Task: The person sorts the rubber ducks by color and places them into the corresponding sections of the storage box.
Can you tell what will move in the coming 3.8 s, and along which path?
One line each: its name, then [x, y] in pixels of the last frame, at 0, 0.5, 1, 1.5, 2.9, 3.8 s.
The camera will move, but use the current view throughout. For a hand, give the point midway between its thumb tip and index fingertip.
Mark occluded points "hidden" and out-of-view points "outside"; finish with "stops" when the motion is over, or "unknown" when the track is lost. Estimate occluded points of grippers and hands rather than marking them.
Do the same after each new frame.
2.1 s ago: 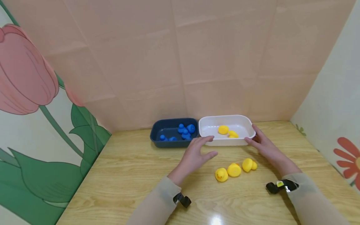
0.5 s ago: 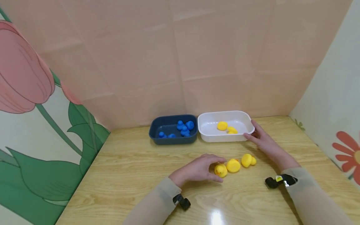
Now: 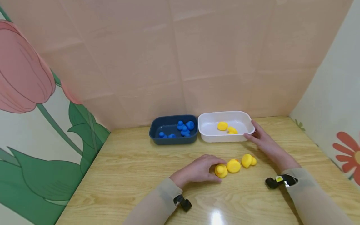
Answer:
yellow rubber duck: [221, 171] [221, 170] [221, 171] [221, 170] [211, 134] [210, 127]
left hand: [231, 172] [231, 172] [231, 171] [231, 171] [220, 134] [218, 127]

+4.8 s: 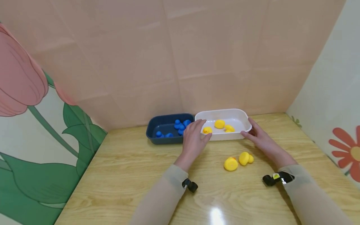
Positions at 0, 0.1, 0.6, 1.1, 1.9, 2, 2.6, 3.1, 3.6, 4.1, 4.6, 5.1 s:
yellow rubber duck: [231, 164] [231, 164] [231, 164] [231, 164] [231, 164] [231, 164] [231, 164] [231, 163] [231, 164] [229, 159] [226, 147] [220, 136]

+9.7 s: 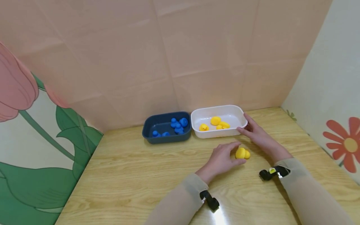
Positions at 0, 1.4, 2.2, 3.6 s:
yellow rubber duck: [242, 153] [242, 154] [235, 150] [210, 122]
left hand: [251, 151] [249, 151] [243, 149] [217, 121]

